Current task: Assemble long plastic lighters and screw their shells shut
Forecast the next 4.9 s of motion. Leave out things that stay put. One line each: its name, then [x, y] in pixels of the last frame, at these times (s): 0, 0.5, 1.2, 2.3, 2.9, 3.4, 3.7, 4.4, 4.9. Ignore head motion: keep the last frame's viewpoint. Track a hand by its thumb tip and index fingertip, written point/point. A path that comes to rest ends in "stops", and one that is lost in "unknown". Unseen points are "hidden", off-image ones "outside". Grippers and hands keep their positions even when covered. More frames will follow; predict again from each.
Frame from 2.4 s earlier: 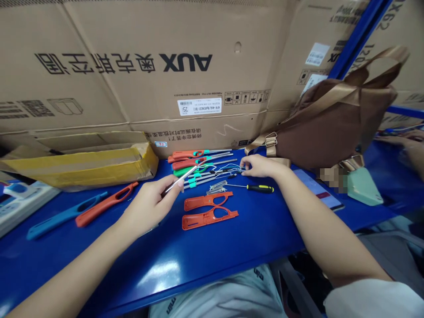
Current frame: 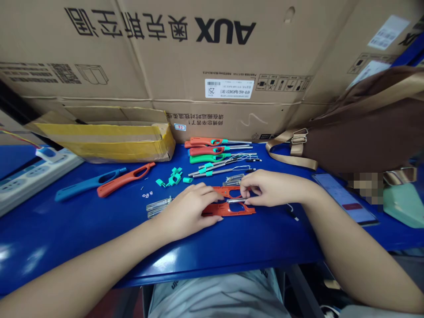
metal lighter tube with wires and igniter: [241, 201] [246, 202] [245, 207] [240, 175] [239, 198] [237, 202] [236, 205] [236, 203] [241, 201]
orange lighter shell half: [224, 209] [215, 212] [214, 213] [221, 212] stops
left hand: [219, 217]/[223, 205] [212, 220]/[217, 207] [211, 218]/[215, 210] [229, 207]/[230, 210] [228, 205]/[228, 215] [228, 210]/[226, 208] [226, 209]/[227, 206] [228, 208]/[226, 213] [228, 208]/[227, 210]
right hand: [247, 202]/[247, 203] [257, 206]/[252, 205] [246, 209]/[250, 211] [243, 160]/[246, 162] [246, 206]/[240, 198] [237, 213]/[234, 209] [238, 215]/[235, 213] [236, 211]/[237, 213] [239, 209]/[239, 210]

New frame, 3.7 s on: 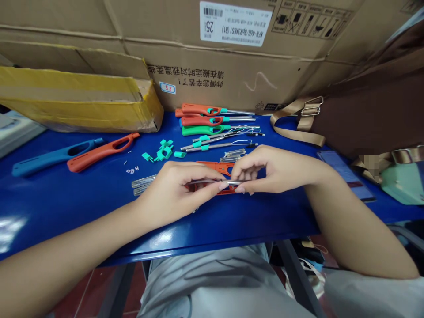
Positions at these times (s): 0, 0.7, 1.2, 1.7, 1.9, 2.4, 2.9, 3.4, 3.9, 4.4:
metal lighter tube with wires and igniter: [237, 183] [236, 181] [243, 178] [246, 178] [240, 179] [246, 182] [248, 186] [246, 187] [243, 186] [242, 182]
orange lighter shell half: [220, 190] [220, 190] [220, 190] [220, 190] [220, 190] [220, 190] [212, 189] [212, 188] [210, 185] [209, 183]
left hand: [225, 187]/[226, 184] [226, 186]/[223, 191] [227, 187]/[225, 188] [225, 189]/[228, 184] [224, 190]/[227, 184] [213, 184]/[217, 183] [207, 186]/[222, 181] [211, 187]/[217, 186] [210, 181]/[213, 182] [207, 177]/[209, 179]
right hand: [238, 194]/[234, 191] [236, 190]/[236, 191] [240, 188]/[239, 188] [240, 188]/[239, 190] [242, 182]/[241, 186] [250, 187]/[250, 185] [254, 192]/[257, 189] [249, 191]/[255, 189] [248, 188]/[252, 189] [246, 186]/[250, 186]

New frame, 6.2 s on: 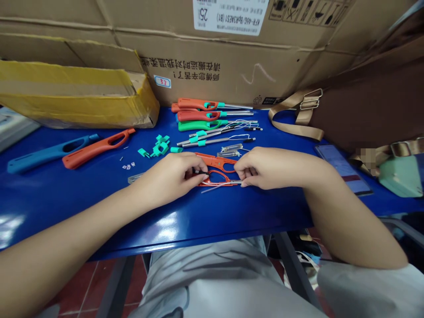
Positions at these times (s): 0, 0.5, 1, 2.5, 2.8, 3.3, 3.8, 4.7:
metal lighter tube with wires and igniter: [239, 182] [242, 181] [240, 183] [238, 185] [239, 182] [219, 185] [225, 186] [251, 180]
left hand: [207, 177]/[207, 177] [207, 177]/[208, 176] [208, 178]/[208, 178] [207, 191]/[209, 180] [208, 196]/[209, 180] [201, 192]/[210, 180] [203, 186]/[211, 180] [205, 186]/[209, 179]
right hand: [247, 183]/[251, 185] [232, 181]/[240, 183] [230, 181]/[242, 183] [236, 189]/[245, 184] [235, 189]/[241, 184] [227, 186]/[225, 192] [234, 191]/[229, 198] [237, 151]/[230, 152]

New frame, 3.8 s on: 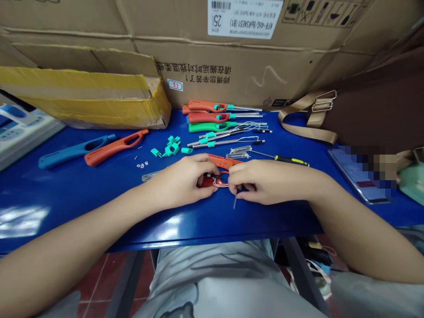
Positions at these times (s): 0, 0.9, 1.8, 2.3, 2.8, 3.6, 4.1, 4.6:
metal lighter tube with wires and igniter: [237, 186] [263, 181] stops
teal plastic trigger: hidden hidden hidden [170, 143] [173, 141] [220, 168] [222, 159] [228, 159]
left hand: [213, 186]/[220, 180] [214, 187]/[218, 179] [212, 179]/[216, 179] [173, 147]/[175, 142] [179, 142]/[177, 141] [224, 169]/[216, 158] [222, 157]/[224, 152] [226, 162]/[218, 155]
right hand: [243, 192]/[239, 199] [246, 153]/[239, 153] [228, 173]/[227, 172] [237, 156]/[234, 157] [236, 154]/[233, 156] [221, 174]/[220, 164] [222, 169]/[230, 173] [221, 165]/[215, 163]

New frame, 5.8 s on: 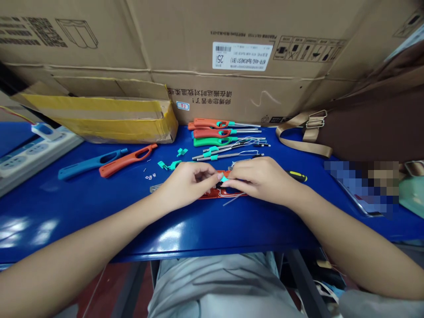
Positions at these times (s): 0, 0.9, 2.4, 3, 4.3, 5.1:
orange lighter shell half: [215, 193] [217, 192] [221, 193] stops
teal plastic trigger: [224, 179] [229, 191] [229, 187] [232, 187] stops
left hand: [226, 178]/[219, 186] [216, 188]/[219, 191] [219, 188]/[221, 190] [222, 189]/[224, 189] [224, 198]/[230, 193] [222, 198]/[226, 192]
right hand: [225, 183]/[231, 186] [243, 191]/[241, 198] [243, 189]/[244, 196] [245, 189]/[248, 196] [247, 188]/[253, 194] [246, 190]/[249, 197]

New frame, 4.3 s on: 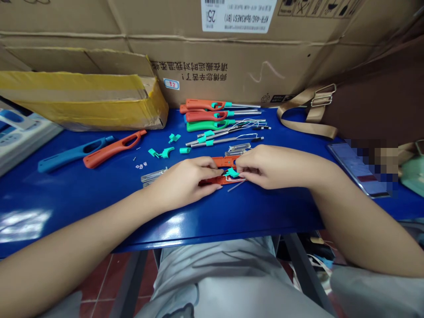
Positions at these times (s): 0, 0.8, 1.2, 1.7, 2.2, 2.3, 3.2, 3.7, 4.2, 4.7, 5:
left hand: [220, 186]/[227, 180] [218, 185]/[223, 179] [218, 186]/[222, 179] [221, 186]/[225, 181] [221, 186]/[224, 181] [221, 186]/[223, 181] [223, 186]/[222, 182] [221, 187]/[221, 183] [222, 186]/[223, 182] [225, 188]/[227, 188] [224, 188]/[224, 189]
right hand: [245, 174]/[251, 180] [244, 176]/[247, 184] [243, 175]/[246, 183] [244, 176]/[249, 183] [245, 178]/[252, 184] [245, 179]/[253, 185] [240, 177]/[246, 181] [242, 183]/[241, 188] [244, 180]/[242, 187] stops

